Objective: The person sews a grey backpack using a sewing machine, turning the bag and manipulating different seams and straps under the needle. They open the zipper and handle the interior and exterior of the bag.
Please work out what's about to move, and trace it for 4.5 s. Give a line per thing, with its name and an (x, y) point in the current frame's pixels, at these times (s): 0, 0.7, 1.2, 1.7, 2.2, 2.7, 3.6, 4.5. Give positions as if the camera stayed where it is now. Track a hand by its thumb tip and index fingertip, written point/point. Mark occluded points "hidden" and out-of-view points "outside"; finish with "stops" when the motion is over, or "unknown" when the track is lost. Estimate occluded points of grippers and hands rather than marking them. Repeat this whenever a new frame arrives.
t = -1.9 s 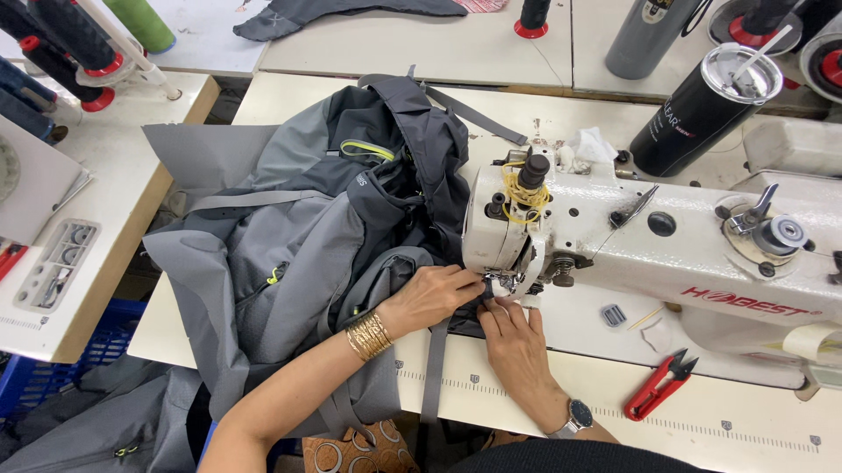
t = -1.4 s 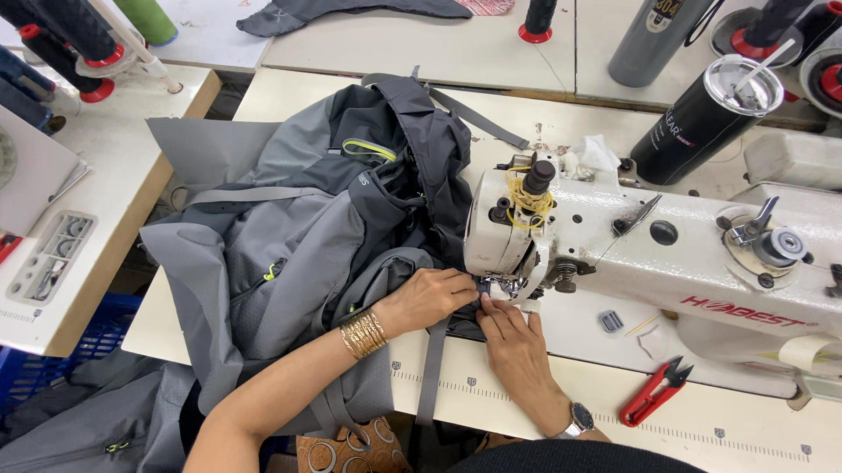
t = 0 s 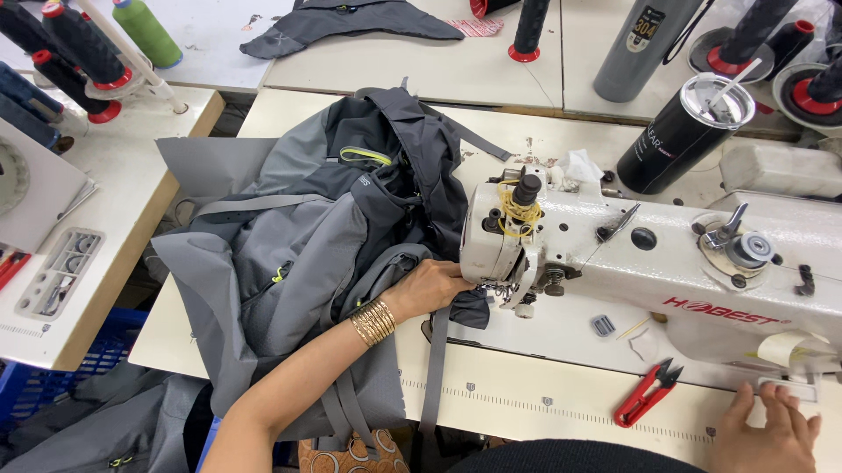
left hand: (452, 282)/(476, 284) (454, 285)/(474, 288) (473, 328)/(468, 317) (470, 322)/(460, 322) (469, 309)/(460, 311) (466, 334)/(467, 319) (450, 297)/(464, 297) (462, 298)/(464, 300)
right hand: (750, 382)/(773, 386) (737, 383)/(769, 387) (669, 371)/(693, 364) (505, 329)/(480, 313) (488, 325)/(475, 316) (508, 337)/(495, 314) (484, 331)/(478, 322) (481, 326)/(473, 320)

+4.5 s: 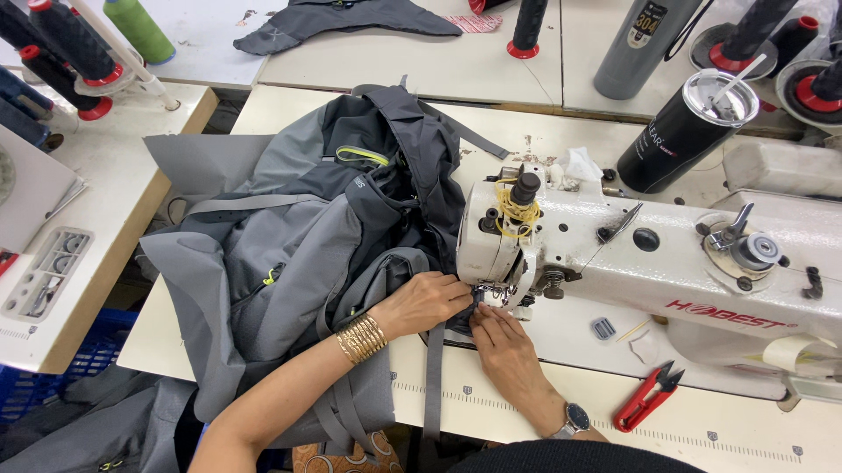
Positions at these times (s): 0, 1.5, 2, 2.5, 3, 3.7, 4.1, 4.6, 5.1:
grey backpack with lime zipper pulls: (320, 243) (323, 231) (315, 235) (243, 308) (248, 357) outside outside outside outside
left hand: (460, 297)/(463, 300) (461, 283)/(466, 289) (469, 284)/(452, 273) (339, 454)/(318, 436) (351, 230)/(362, 232) (305, 371)/(281, 365) (358, 311)/(321, 326) (303, 416)/(316, 383) (309, 368)/(254, 373)
right hand: (480, 327)/(472, 320) (746, 378)/(768, 381) unknown

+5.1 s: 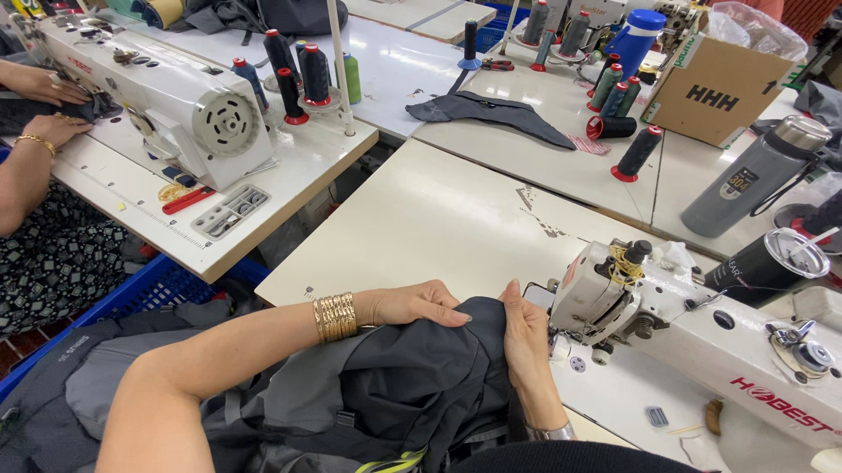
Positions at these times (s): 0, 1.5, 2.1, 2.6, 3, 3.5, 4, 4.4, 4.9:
grey backpack with lime zipper pulls: (375, 394) (388, 407) (407, 375) (413, 364) (408, 355) (384, 360) (416, 251) (390, 274) (395, 281)
left hand: (465, 319)/(425, 310) (465, 334)/(454, 330) (477, 268)/(460, 281) (479, 258)/(462, 271) (473, 340)/(459, 308) (444, 355)/(457, 328) (440, 90)/(473, 75) (466, 307)/(447, 295) (441, 252)/(420, 273)
right hand: (512, 282)/(513, 325) (506, 335)/(496, 334) (503, 348)/(507, 333) (527, 329)/(507, 316) (500, 319)/(499, 305) (511, 321)/(482, 322) (513, 349)/(515, 337) (506, 350)/(497, 346) (524, 354)/(511, 346)

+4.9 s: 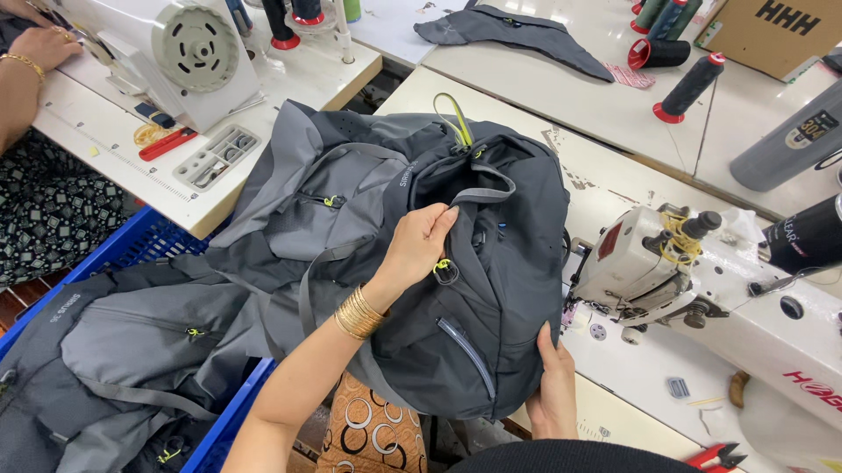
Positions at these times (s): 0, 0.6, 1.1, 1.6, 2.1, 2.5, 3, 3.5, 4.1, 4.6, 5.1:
grey backpack with lime zipper pulls: (401, 243) (418, 251) (405, 244) (406, 236) (408, 237) (408, 241) (406, 248) (396, 257) (397, 258) (402, 257) (416, 258)
left hand: (455, 212)/(430, 236) (451, 228)/(431, 249) (460, 213)/(439, 233) (453, 199)/(440, 219) (455, 204)/(441, 224) (454, 220)/(441, 238) (474, 318)/(459, 256) (417, 308)/(425, 291) (447, 319)/(430, 290) (443, 300)/(440, 281) (510, 326)/(507, 240)
right hand: (544, 327)/(529, 314) (527, 312)/(535, 298) (508, 346)/(511, 330) (532, 365)/(523, 352) (535, 355)/(537, 341) (525, 347)/(525, 325) (503, 355)/(508, 338) (498, 342)/(494, 329) (477, 359)/(483, 340) (486, 357)/(483, 339) (536, 330)/(535, 315)

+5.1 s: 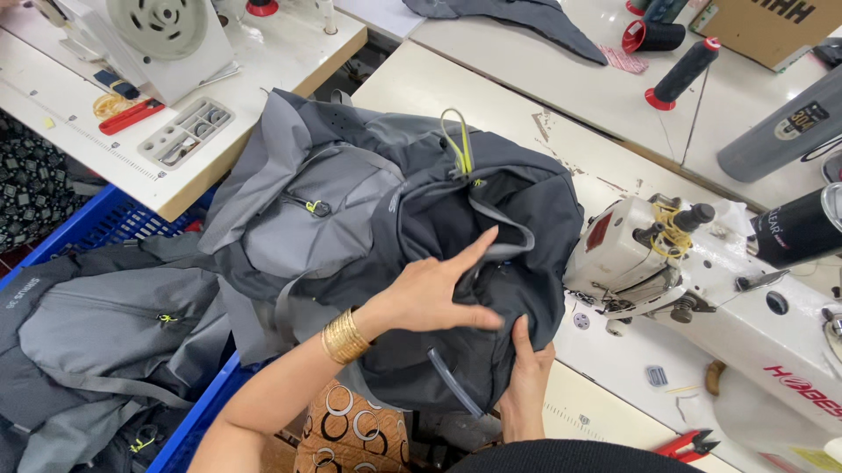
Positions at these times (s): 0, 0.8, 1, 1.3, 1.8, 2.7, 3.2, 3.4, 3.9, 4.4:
grey backpack with lime zipper pulls: (401, 243) (407, 259) (405, 263) (404, 268) (401, 273) (423, 357) (436, 334) (398, 309) (347, 299) (317, 292)
left hand: (498, 317)/(497, 226) (497, 339)/(477, 253) (487, 337)/(467, 253) (476, 329)/(462, 259) (463, 319)/(457, 261) (409, 396)/(411, 386) (362, 218)/(354, 182) (419, 130)/(383, 159) (324, 301)/(316, 311) (304, 293)/(290, 309)
right hand: (524, 318)/(523, 303) (519, 307)/(506, 322) (515, 306)/(513, 332) (500, 295)/(520, 333) (501, 282)/(521, 317) (460, 388)/(460, 361) (603, 436)/(560, 419) (551, 391)/(518, 362) (440, 375)/(424, 351) (398, 383)/(373, 365)

